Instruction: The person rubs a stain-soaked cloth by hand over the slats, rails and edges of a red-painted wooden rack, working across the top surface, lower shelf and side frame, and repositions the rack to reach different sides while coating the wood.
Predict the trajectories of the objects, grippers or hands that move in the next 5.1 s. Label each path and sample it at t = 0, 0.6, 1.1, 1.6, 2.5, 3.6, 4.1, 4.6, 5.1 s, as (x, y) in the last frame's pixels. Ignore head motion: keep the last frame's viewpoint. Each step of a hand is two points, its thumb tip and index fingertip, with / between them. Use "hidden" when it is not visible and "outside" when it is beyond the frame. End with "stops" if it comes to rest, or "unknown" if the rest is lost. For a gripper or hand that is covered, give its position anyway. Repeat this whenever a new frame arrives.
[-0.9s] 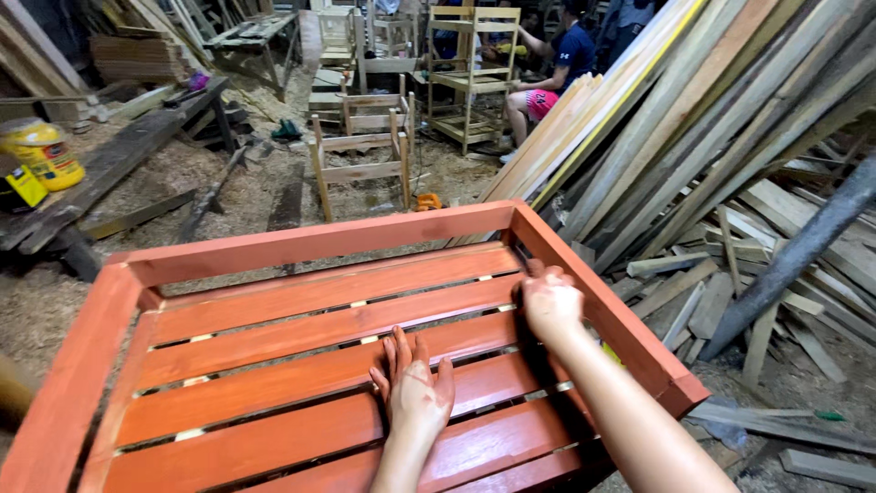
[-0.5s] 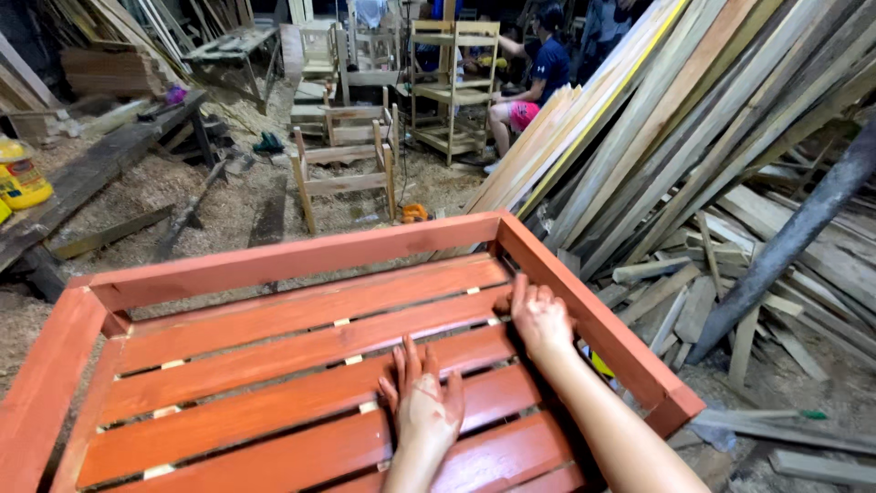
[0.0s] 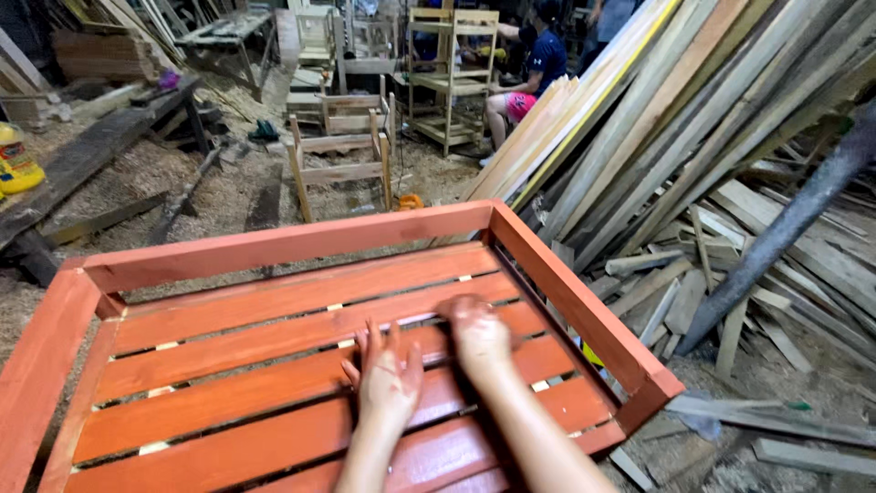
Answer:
stain-soaked reddish-brown cloth: (458, 310) (471, 260) (381, 306) (160, 391) (393, 307) (486, 283) (395, 301) (224, 341) (131, 365)
left hand: (416, 350)/(392, 325) (379, 353)/(352, 324) (316, 364)/(282, 338) (201, 361)/(162, 344) (354, 334)/(329, 316) (425, 346)/(398, 323) (351, 342)/(322, 323) (220, 367)/(182, 360) (176, 391)/(133, 384)
right hand: (468, 319)/(465, 301) (461, 282)/(484, 259) (396, 313)/(396, 296) (177, 371)/(183, 341) (416, 319)/(397, 294) (504, 295)/(495, 267) (411, 315)/(403, 284) (235, 358)/(225, 324) (128, 387)/(104, 355)

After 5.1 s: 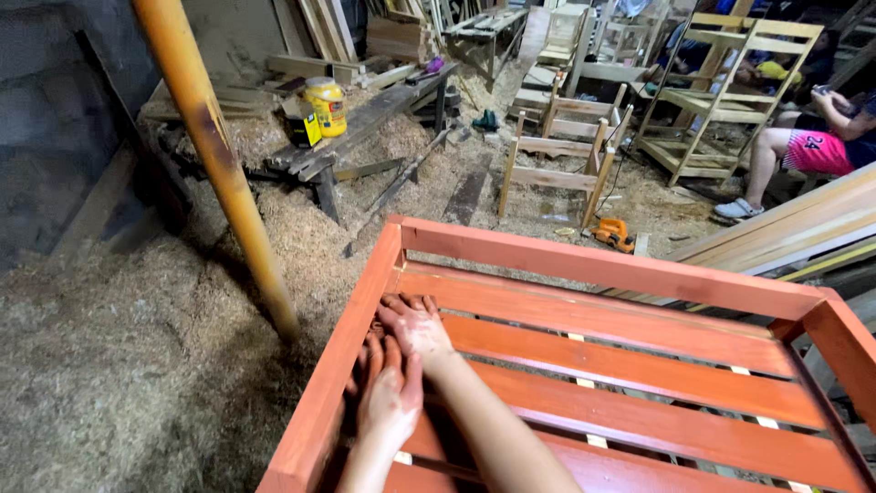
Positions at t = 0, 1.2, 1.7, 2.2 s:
stain-soaked reddish-brown cloth: (387, 318) (405, 288) (446, 294) (605, 328)
left hand: (416, 359)/(386, 336) (418, 332)/(393, 314) (472, 345)/(449, 323) (584, 371)/(559, 340)
right hand: (381, 335)/(374, 302) (397, 298)/(388, 276) (464, 306)/(451, 282) (623, 358)/(609, 315)

